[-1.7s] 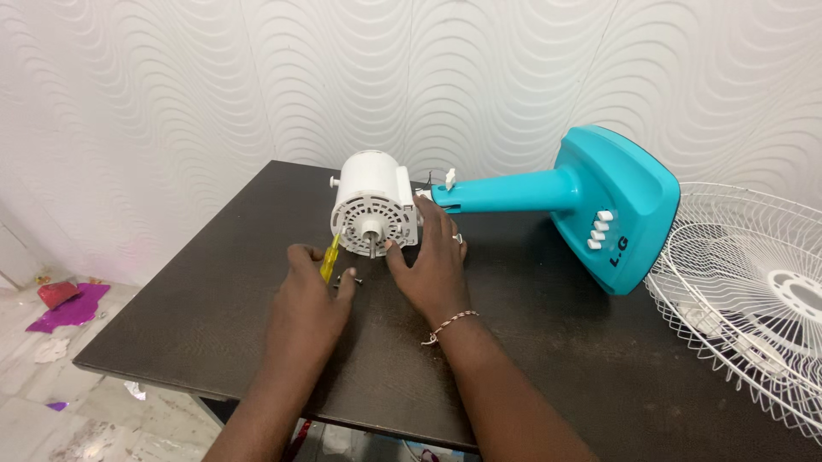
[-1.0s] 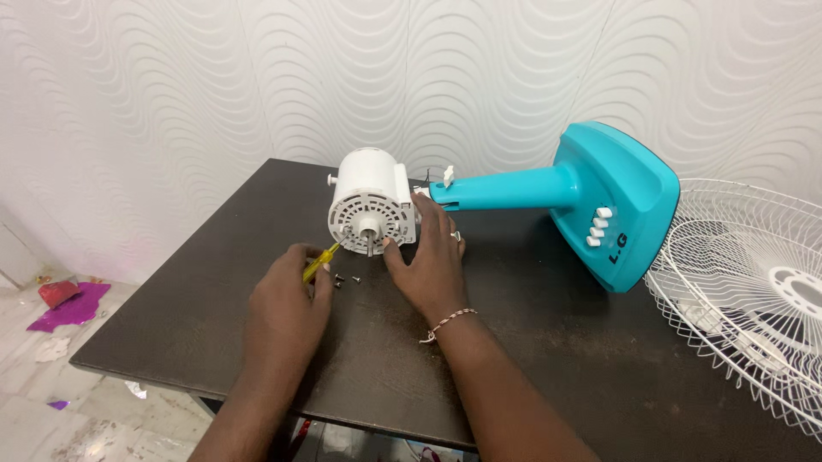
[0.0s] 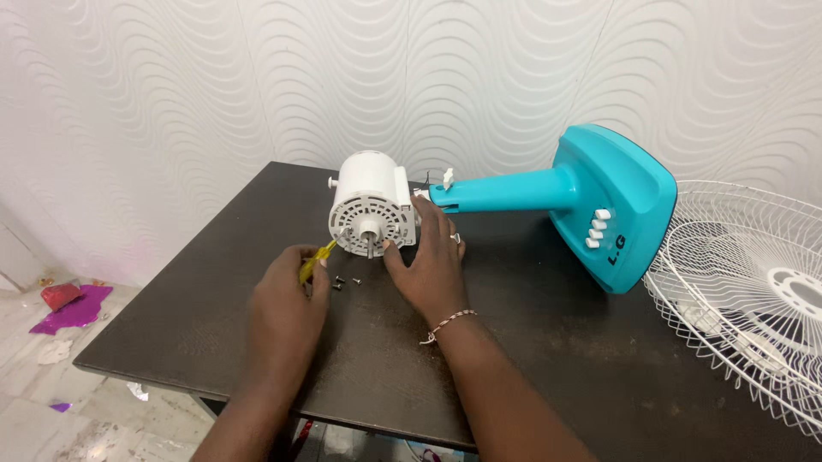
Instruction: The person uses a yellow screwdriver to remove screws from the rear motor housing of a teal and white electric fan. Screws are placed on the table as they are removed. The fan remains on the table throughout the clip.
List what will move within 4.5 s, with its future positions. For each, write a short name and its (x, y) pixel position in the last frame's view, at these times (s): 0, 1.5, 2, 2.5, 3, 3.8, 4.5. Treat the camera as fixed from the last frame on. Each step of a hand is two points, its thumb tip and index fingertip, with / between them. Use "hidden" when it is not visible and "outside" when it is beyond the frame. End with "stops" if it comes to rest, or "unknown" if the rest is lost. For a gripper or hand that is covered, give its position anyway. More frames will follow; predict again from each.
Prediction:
left hand: (320, 265)/(311, 257) (320, 261)/(309, 270) (318, 261)/(309, 270) (317, 265)/(305, 270) (330, 274)/(312, 283) stops

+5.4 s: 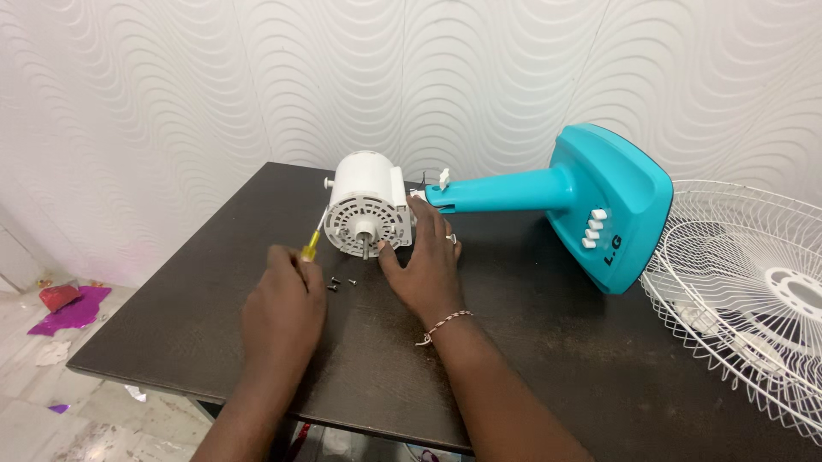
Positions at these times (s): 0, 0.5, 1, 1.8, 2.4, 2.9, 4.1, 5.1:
yellow screwdriver: (311, 249) (357, 234) (350, 233) (354, 229) (356, 237) (354, 234) (327, 261) (328, 210)
left hand: (310, 259)/(301, 269) (356, 244)/(343, 230) (346, 239)/(336, 229) (355, 245)/(331, 233) (347, 241)/(338, 231) (350, 245)/(333, 231) (333, 278)/(319, 273) (325, 224)/(321, 214)
right hand: (384, 249)/(412, 199) (383, 249)/(414, 198) (382, 247)/(412, 195) (382, 248)/(412, 195) (382, 247)/(412, 196) (383, 249)/(413, 197) (383, 244)/(410, 197) (394, 237)/(412, 191)

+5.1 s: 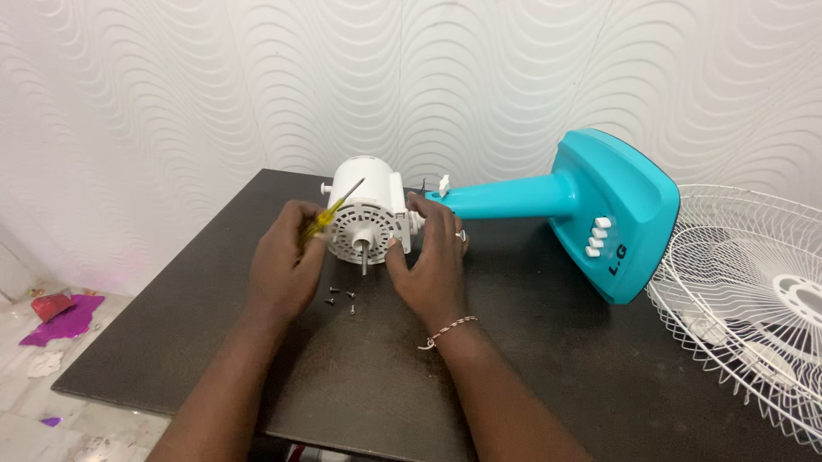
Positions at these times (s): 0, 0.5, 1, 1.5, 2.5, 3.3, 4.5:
yellow screwdriver: (326, 217) (404, 210) (451, 209) (444, 227) (425, 231) stops
left hand: (323, 232)/(319, 221) (384, 230)/(394, 199) (356, 228)/(334, 192) (387, 276)/(366, 194) (391, 265)/(369, 191) (368, 260)/(336, 210) (374, 265)/(337, 216)
right hand: (394, 244)/(412, 197) (403, 218)/(407, 206) (450, 219)/(444, 220) (421, 224)/(421, 232) (391, 241)/(418, 219) (400, 235)/(416, 217) (395, 235)/(398, 215)

